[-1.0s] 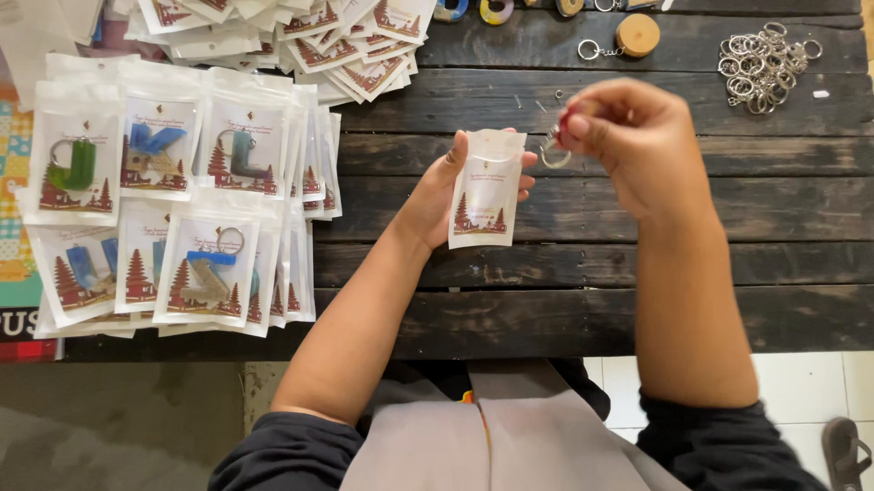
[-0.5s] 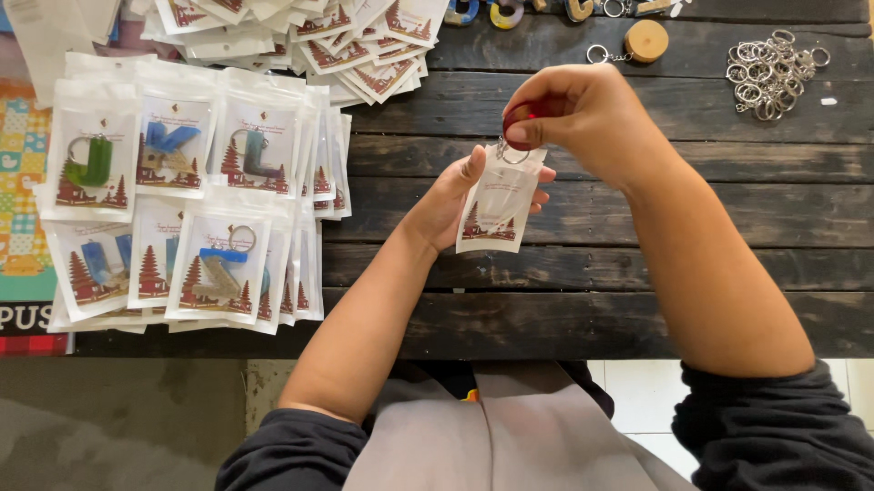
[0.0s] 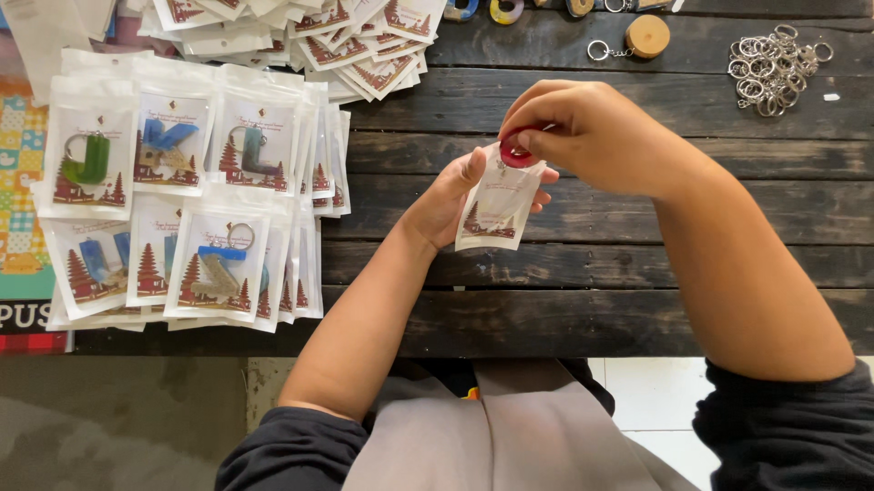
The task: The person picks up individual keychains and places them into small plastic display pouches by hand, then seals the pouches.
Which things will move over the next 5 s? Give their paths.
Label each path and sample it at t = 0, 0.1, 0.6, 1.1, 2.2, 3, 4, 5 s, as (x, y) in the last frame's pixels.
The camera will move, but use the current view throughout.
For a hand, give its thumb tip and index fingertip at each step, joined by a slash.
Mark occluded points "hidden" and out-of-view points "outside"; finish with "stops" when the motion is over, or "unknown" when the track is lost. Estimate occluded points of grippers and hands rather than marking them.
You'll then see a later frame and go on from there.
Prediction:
red letter O keychain: (519, 147) (514, 150) (510, 163) (505, 169) (485, 187) (504, 182) (514, 189) (497, 192)
white display pouch with temple print: (498, 199) (497, 199) (494, 201) (493, 200) (488, 179) (506, 174) (516, 181) (498, 184)
left hand: (480, 154)/(540, 155) (479, 156)/(539, 152) (473, 166)/(538, 150) (472, 163)/(535, 142) (443, 120)/(522, 127) (514, 157)/(505, 148) (504, 151)/(510, 155) (507, 147)/(499, 149)
right hand: (523, 137)/(505, 147) (519, 143)/(500, 150) (512, 161)/(507, 157) (510, 157)/(497, 155) (538, 103)/(537, 94) (517, 148)/(525, 146) (509, 144)/(525, 147) (514, 138)/(504, 156)

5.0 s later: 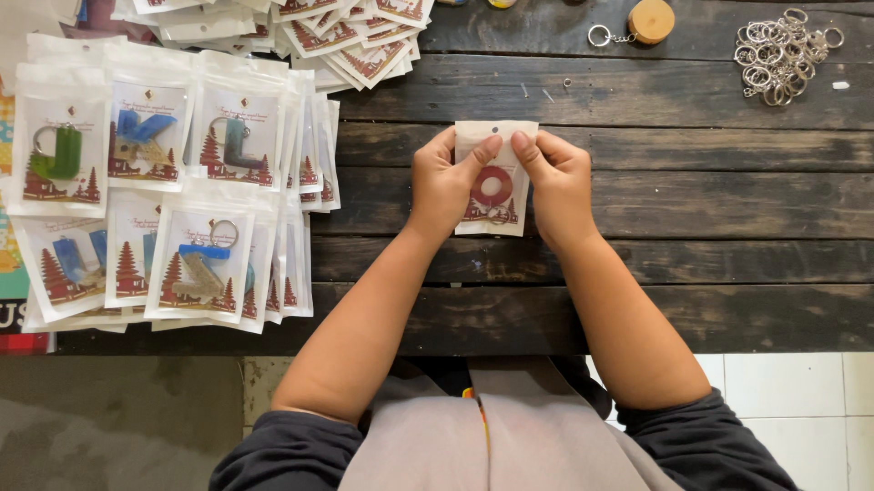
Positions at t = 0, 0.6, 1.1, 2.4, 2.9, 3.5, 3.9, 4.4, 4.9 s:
red letter O keychain: (492, 187) (499, 185) (499, 169) (493, 160) (313, 161) (38, 156) (61, 136) (50, 135) (50, 135)
white display pouch with temple print: (493, 179) (501, 179) (502, 161) (497, 151) (314, 151) (37, 145) (60, 128) (51, 128) (51, 128)
left hand: (502, 139)/(493, 141) (490, 128)/(489, 137) (485, 137)/(483, 130) (466, 150)/(463, 132) (253, 180)/(230, 140) outside outside outside (361, 102)/(362, 53)
right hand: (509, 130)/(499, 149) (530, 132)/(533, 143) (545, 132)/(550, 129) (542, 138)/(549, 134) (351, 108)/(356, 64) (46, 116)/(19, 60) (78, 110)/(55, 75) (71, 102)/(51, 67) (382, 66)/(376, 56)

